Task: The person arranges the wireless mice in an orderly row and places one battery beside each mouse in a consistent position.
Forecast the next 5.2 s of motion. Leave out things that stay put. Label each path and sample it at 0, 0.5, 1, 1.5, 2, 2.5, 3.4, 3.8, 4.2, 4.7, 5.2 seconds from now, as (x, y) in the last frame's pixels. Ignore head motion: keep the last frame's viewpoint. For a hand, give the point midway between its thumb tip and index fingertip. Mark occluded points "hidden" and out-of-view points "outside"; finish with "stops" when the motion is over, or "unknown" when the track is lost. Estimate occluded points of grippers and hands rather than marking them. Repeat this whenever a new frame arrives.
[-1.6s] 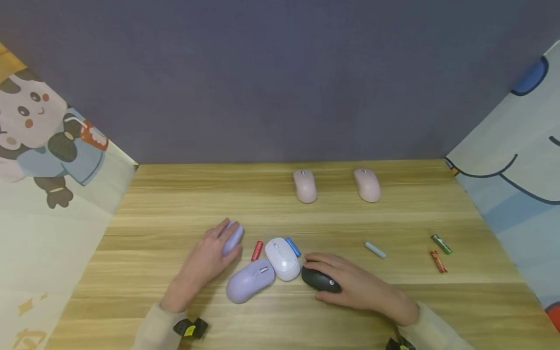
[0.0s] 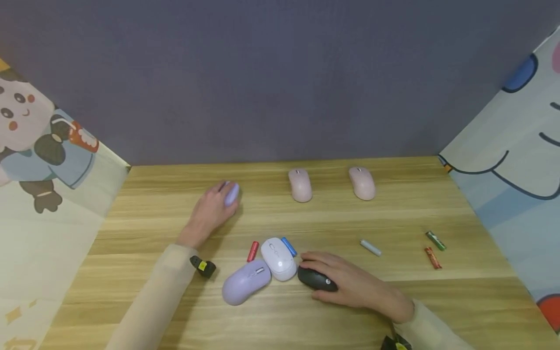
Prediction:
small lavender mouse: (229, 194) (232, 190) stops
left hand: (236, 191) (238, 185) (240, 181) (242, 179) (242, 179) (242, 179) (242, 180) (242, 179) (243, 178) (241, 180) (253, 195)

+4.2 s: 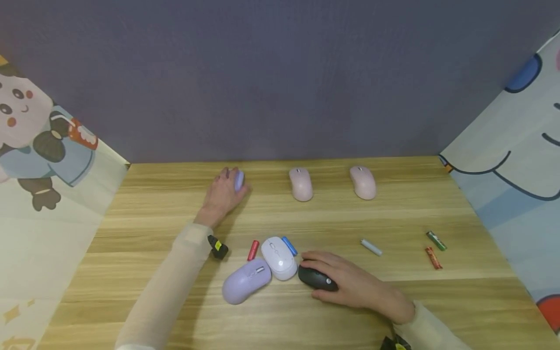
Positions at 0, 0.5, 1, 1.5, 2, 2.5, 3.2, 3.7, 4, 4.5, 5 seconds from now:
left hand: (244, 177) (241, 179) (253, 194) (260, 213) (276, 242) (283, 259) (285, 266) stops

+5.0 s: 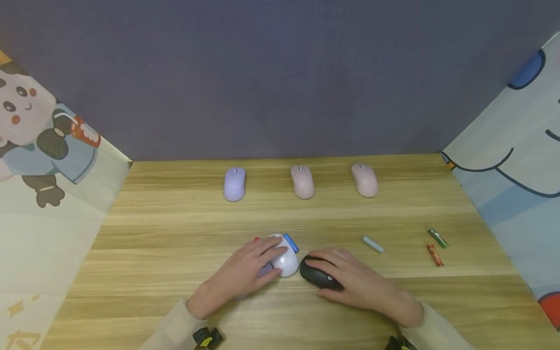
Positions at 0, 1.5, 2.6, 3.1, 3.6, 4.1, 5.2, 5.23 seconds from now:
black mouse: (321, 274) (322, 274) (336, 247) (354, 224) (367, 215) (376, 213) stops
right hand: (314, 281) (316, 280) (331, 250) (351, 224) (367, 213) (377, 213) stops

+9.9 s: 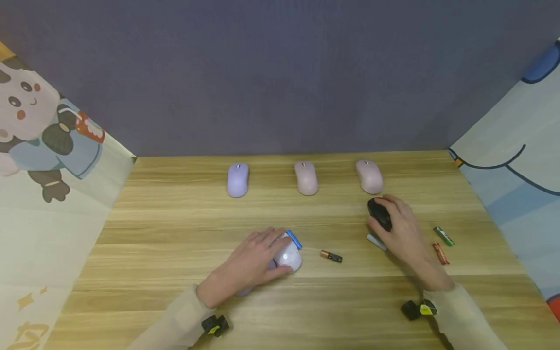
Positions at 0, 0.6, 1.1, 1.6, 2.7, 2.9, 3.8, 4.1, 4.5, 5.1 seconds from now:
white mouse: (285, 252) (285, 252) (286, 252) (285, 253) (283, 245) (282, 238) (302, 217) (308, 216) (312, 218) (314, 217)
left hand: (294, 257) (296, 258) (295, 257) (296, 258) (291, 252) (291, 245) (310, 223) (314, 223) (318, 224) (319, 224)

